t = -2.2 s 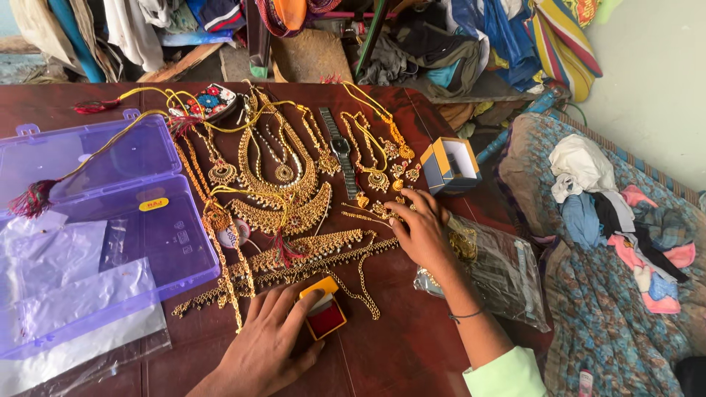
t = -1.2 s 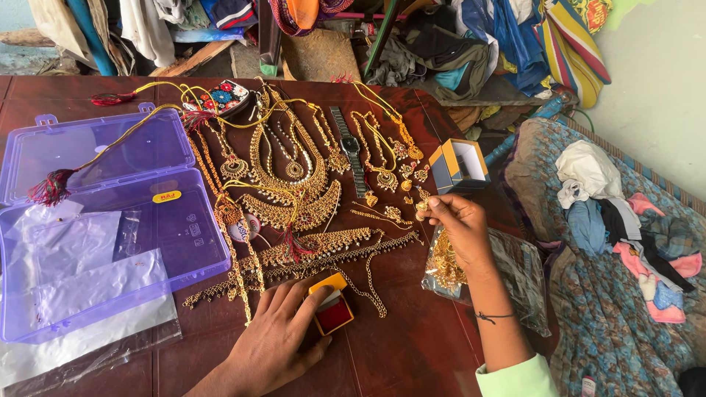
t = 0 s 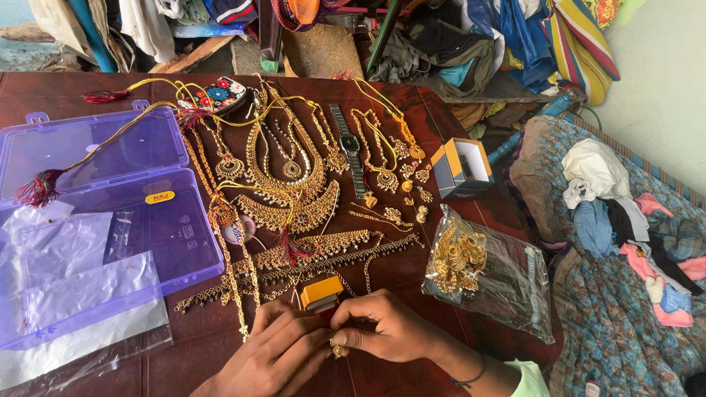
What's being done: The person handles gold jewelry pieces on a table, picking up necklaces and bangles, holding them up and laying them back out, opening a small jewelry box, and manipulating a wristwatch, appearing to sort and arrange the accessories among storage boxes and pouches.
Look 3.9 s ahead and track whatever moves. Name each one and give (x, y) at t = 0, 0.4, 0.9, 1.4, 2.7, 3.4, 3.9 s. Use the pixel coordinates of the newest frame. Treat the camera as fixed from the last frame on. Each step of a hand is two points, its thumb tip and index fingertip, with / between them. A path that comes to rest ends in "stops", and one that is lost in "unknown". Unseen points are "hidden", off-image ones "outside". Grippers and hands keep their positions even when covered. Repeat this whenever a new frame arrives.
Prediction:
small gold earring: (339, 350) (327, 336) (324, 337) (331, 341) (334, 326) (339, 322) (342, 320)
left hand: (322, 357)/(326, 333) (317, 341)/(323, 322) (321, 341)/(324, 328) (325, 344)/(332, 332) (324, 337)/(328, 323) (322, 338)/(325, 312) (328, 341)/(325, 287)
right hand: (333, 340)/(339, 339) (329, 348)/(335, 329) (329, 346)/(337, 331) (333, 350)/(344, 338) (334, 332)/(339, 319) (338, 335)/(339, 323) (351, 317)/(347, 308)

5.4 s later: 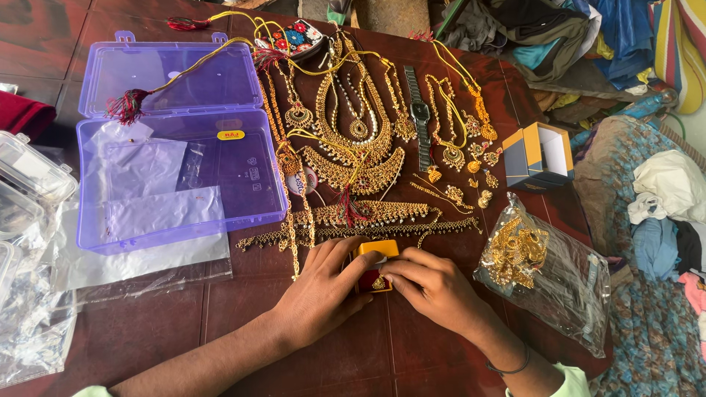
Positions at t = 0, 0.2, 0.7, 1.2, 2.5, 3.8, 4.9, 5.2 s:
small yellow jewelry box: (377, 265) (377, 265) (378, 265) (376, 260) (375, 257) (378, 249) stops
small gold earring: (473, 183) (473, 183) (473, 183) (473, 183) (471, 187) (371, 277) (368, 278) (365, 274)
right hand: (389, 277)/(382, 268) (390, 274)/(383, 265) (386, 276)/(380, 265) (384, 274)/(376, 259) (470, 198)/(471, 185) (378, 278)/(370, 268) (374, 271)/(372, 260) (381, 274)/(378, 262)

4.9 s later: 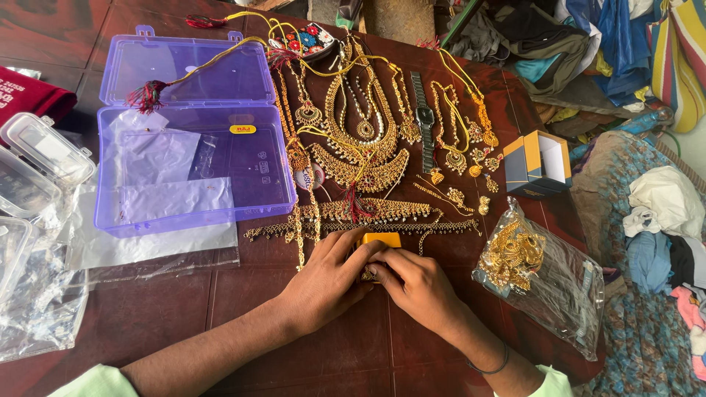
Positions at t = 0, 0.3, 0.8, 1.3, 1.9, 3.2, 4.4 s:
small yellow jewelry box: (381, 247) (381, 245) (377, 260) (379, 266) (380, 271) (535, 195) (557, 216)
left hand: (370, 288)/(379, 243) (369, 284)/(377, 236) (364, 287)/(368, 221) (364, 290)/(373, 233) (362, 290)/(382, 238) (371, 287)/(376, 237) (370, 274)/(381, 243)
right hand: (374, 269)/(373, 258) (382, 272)/(380, 259) (396, 253)/(394, 230) (396, 269)/(392, 248) (385, 284)/(392, 268) (526, 209)/(542, 179) (491, 179)/(502, 165)

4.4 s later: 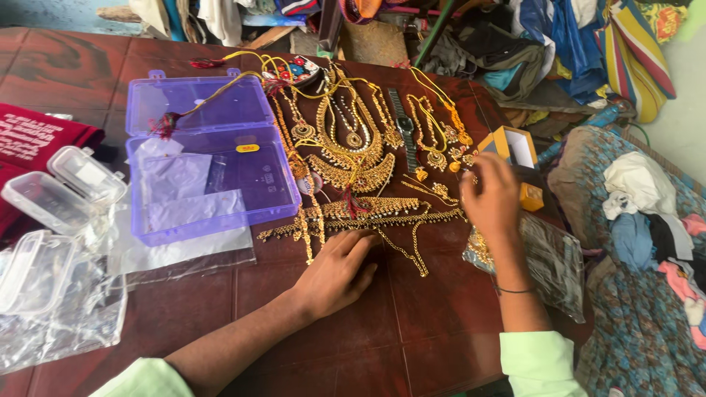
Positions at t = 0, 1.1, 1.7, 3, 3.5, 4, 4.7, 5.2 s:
metal wristwatch: hidden (405, 129) (414, 111) hidden hidden hidden (358, 236) (346, 255)
left hand: (371, 269)/(378, 239) (375, 265)/(378, 254) (386, 274)/(379, 250) outside outside outside (357, 265)/(353, 230) (348, 268)/(345, 220)
right hand: (469, 173)/(476, 160) (391, 122)/(405, 103) (416, 107)/(421, 88) (266, 246)/(265, 232) unknown

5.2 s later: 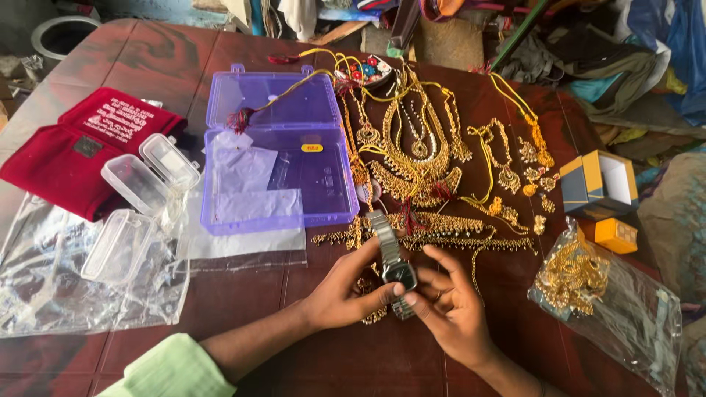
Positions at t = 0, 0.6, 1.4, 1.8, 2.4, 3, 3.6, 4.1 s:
metal wristwatch: (398, 276) (377, 283) (409, 246) (422, 257) (430, 313) (422, 303) (419, 295) (419, 293)
left hand: (398, 288)/(401, 235) (371, 248)/(386, 240) (362, 241)/(376, 226) (381, 270)/(389, 264) (406, 337)/(409, 293) (400, 318)/(393, 302) (403, 306)/(399, 296) (400, 303)/(396, 296)
right hand: (412, 297)/(427, 248) (395, 318)/(388, 283) (480, 252)/(474, 248) (486, 247)/(475, 244) (436, 310)/(449, 305) (416, 311)/(435, 303) (425, 300)/(433, 287) (421, 303)/(422, 277)

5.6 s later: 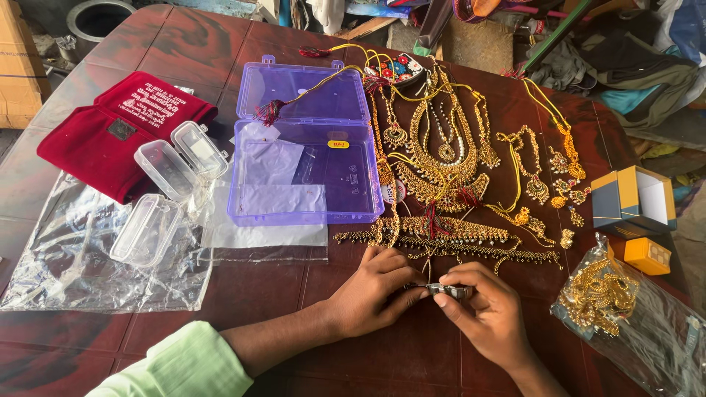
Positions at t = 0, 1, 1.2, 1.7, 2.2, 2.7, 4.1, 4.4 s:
metal wristwatch: (450, 291) (441, 292) (442, 293) (442, 295) (445, 290) (443, 275) (391, 264) (390, 262)
right hand: (440, 299)/(443, 283) (445, 297)/(437, 287) (444, 298)/(435, 288) (432, 304)/(428, 291) (435, 297)/(429, 281) (437, 278)/(429, 264) (424, 277)/(418, 265) (424, 277)/(417, 265)

